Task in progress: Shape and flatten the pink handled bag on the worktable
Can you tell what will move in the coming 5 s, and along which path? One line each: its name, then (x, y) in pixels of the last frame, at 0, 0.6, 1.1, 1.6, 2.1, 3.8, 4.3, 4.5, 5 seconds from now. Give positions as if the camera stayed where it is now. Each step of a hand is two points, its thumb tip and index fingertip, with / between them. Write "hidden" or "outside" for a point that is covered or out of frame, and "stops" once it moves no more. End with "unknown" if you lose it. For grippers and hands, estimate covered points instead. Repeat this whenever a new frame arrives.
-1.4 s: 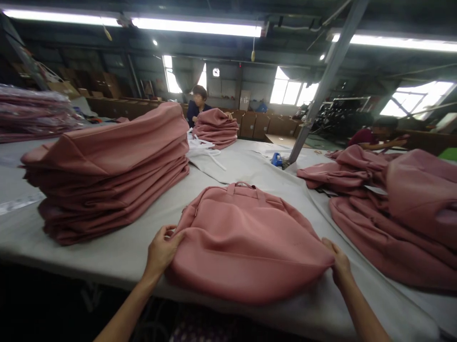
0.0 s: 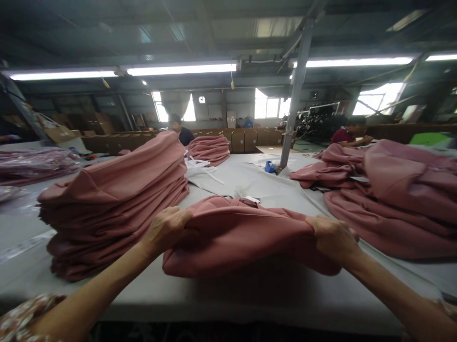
pink handled bag: (250, 236) (235, 234) (243, 234) (244, 236) (255, 237) (251, 226) (238, 226) (238, 225) (248, 218)
left hand: (199, 229)/(188, 223) (243, 279)/(261, 267) (250, 278)/(259, 256) (261, 253)/(260, 222) (262, 239)/(256, 235) (210, 255)/(218, 249) (246, 243)/(249, 223) (275, 231)/(284, 209) (275, 219)/(284, 222)
right hand: (314, 227)/(307, 229) (284, 228)/(287, 224) (275, 235)/(280, 226) (286, 244)/(294, 233) (268, 289)/(254, 284) (205, 279)/(200, 269) (263, 270)/(254, 250) (272, 294)/(263, 280) (309, 246)/(303, 238)

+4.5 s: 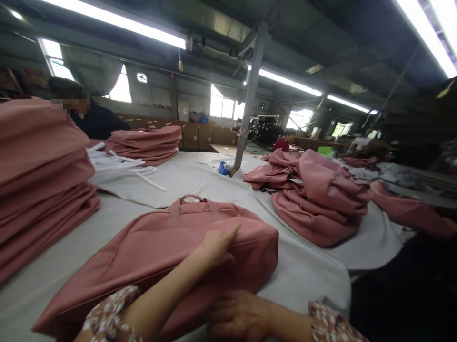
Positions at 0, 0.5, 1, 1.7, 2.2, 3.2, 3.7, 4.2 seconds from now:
pink handled bag: (175, 261) (192, 246) (206, 237) (190, 274) (192, 272) (193, 252) (197, 254) (185, 252)
left hand: (227, 258)/(238, 225) (227, 241)/(238, 241) (219, 238)/(235, 238) (175, 298)/(187, 265) (101, 317)/(110, 318) outside/(209, 297) (174, 338)/(195, 314) unknown
right hand: outside/(210, 337) (263, 265)/(257, 254) (266, 255)/(261, 255) (266, 262)/(263, 249) (267, 270)/(258, 257) (233, 267)/(222, 255) (248, 276)/(231, 273) (259, 267)/(233, 259)

